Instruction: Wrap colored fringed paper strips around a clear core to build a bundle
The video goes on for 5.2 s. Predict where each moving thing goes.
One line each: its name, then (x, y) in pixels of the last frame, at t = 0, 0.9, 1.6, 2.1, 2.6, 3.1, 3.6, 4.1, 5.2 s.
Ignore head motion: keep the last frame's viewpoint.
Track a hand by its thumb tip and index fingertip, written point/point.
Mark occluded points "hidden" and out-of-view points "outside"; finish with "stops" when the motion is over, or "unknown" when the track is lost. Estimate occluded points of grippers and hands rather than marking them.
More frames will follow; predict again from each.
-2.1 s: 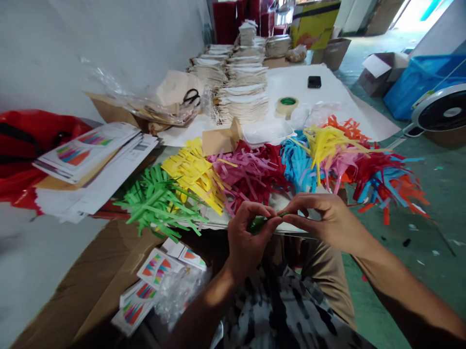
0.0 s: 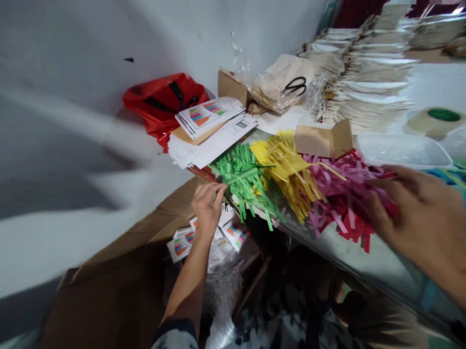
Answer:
green fringed paper sheet: hidden (240, 176) (327, 226) outside hidden outside (426, 283) (419, 281) (414, 277)
left hand: (227, 187)/(227, 188) (229, 186)/(231, 178) (240, 180)/(242, 173) outside unknown
right hand: (369, 195)/(367, 183) (248, 160)/(246, 161) unknown

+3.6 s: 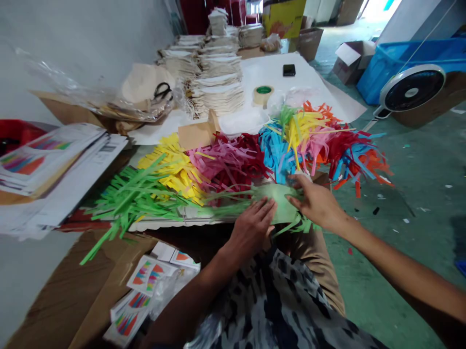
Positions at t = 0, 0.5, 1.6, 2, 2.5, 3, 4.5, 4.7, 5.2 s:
green fringed paper sheet: (274, 202) (269, 203) (270, 202) (272, 199) (262, 202) (271, 201) (267, 205) (267, 205) (263, 202)
left hand: (276, 228)/(281, 206) (261, 217)/(264, 214) (260, 203)/(266, 193) (275, 222)/(277, 205) (242, 218)/(247, 213) (270, 212)/(273, 201) (253, 201)/(250, 206) (254, 200)/(249, 206) (251, 199)/(251, 194)
right hand: (289, 199)/(286, 180) (286, 212)/(282, 211) (274, 195)/(284, 197) (311, 181)/(305, 169) (289, 217)/(282, 205) (282, 211)/(278, 206) (282, 198)/(288, 202) (282, 197)/(290, 201) (283, 206)/(269, 205)

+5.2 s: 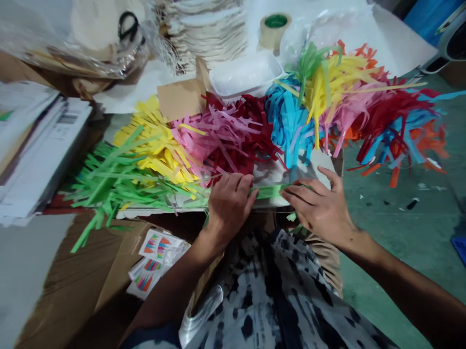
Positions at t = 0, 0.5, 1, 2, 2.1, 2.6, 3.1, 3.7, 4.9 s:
green fringed paper sheet: (268, 192) (288, 190) (266, 193) (274, 189) (274, 189) (272, 189) (278, 189) (273, 187) (265, 209)
left hand: (253, 187)/(253, 181) (252, 198)/(270, 194) (235, 203)/(249, 202) (257, 189)/(253, 192) (256, 188)/(252, 192) (262, 191)/(268, 184) (254, 196)/(266, 190) (263, 187)/(257, 187) (258, 221)/(267, 213)
right hand: (294, 198)/(275, 195) (329, 192)/(320, 186) (294, 202)/(285, 196) (295, 186)/(295, 187) (293, 185)/(295, 186) (286, 190)/(276, 187) (294, 195)/(285, 193) (287, 186)/(289, 185) (277, 216)/(267, 213)

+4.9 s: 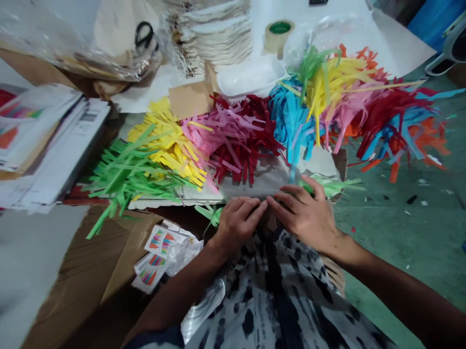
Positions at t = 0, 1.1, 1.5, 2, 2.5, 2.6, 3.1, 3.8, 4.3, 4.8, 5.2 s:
green fringed paper sheet: (267, 201) (289, 273) (286, 309) (286, 277) (299, 240) (300, 240) (260, 215) (240, 201) (242, 221) (265, 239) (266, 249)
left hand: (260, 212)/(269, 204) (297, 272)/(298, 269) (307, 273)/(299, 269) (304, 239)/(292, 241) (303, 212)/(285, 200) (306, 211)/(291, 190) (262, 185)/(263, 189) (245, 173)/(249, 178) (248, 194)/(252, 193) (283, 229)/(286, 229) (293, 242)/(295, 242)
right hand: (278, 207)/(268, 204) (312, 256)/(300, 265) (308, 254)/(306, 258) (296, 225)/(293, 227) (312, 194)/(307, 206) (312, 191)/(309, 202) (269, 94)/(263, 98) (239, 79)/(242, 79) (254, 172)/(257, 176) (290, 214)/(293, 221) (298, 227)/(300, 231)

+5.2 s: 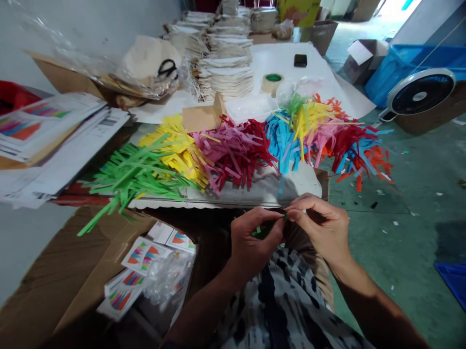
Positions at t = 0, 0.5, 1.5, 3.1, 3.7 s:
green fringed paper sheet: (264, 229) (267, 230) (284, 229) hidden hidden
left hand: (284, 221)/(286, 223) (291, 222)/(292, 224) (301, 219)/(301, 219) (190, 301)/(189, 285) (185, 324)/(188, 312)
right hand: (288, 210)/(289, 214) (293, 217)/(294, 218) (306, 212)/(304, 215) unknown

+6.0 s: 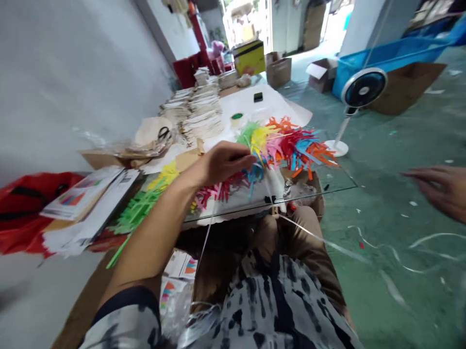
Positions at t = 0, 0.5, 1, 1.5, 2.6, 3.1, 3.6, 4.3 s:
thin white ribbon: (280, 215) (334, 165) (291, 205) (323, 165) (317, 177) (320, 171) (318, 166) (324, 158)
left hand: (256, 163)/(243, 174) (264, 166)/(246, 175) (265, 171)/(252, 179) (283, 159)/(273, 171) (312, 172)/(303, 181) (307, 169)/(312, 170) (310, 169)/(312, 173) (312, 161)/(312, 160)
right hand: (391, 176)/(382, 170) (454, 153)/(428, 169) (408, 195)/(397, 196) (368, 166)/(367, 182) (327, 174)/(325, 188) (325, 169)/(326, 179) (316, 164)/(317, 172) (317, 159)/(315, 157)

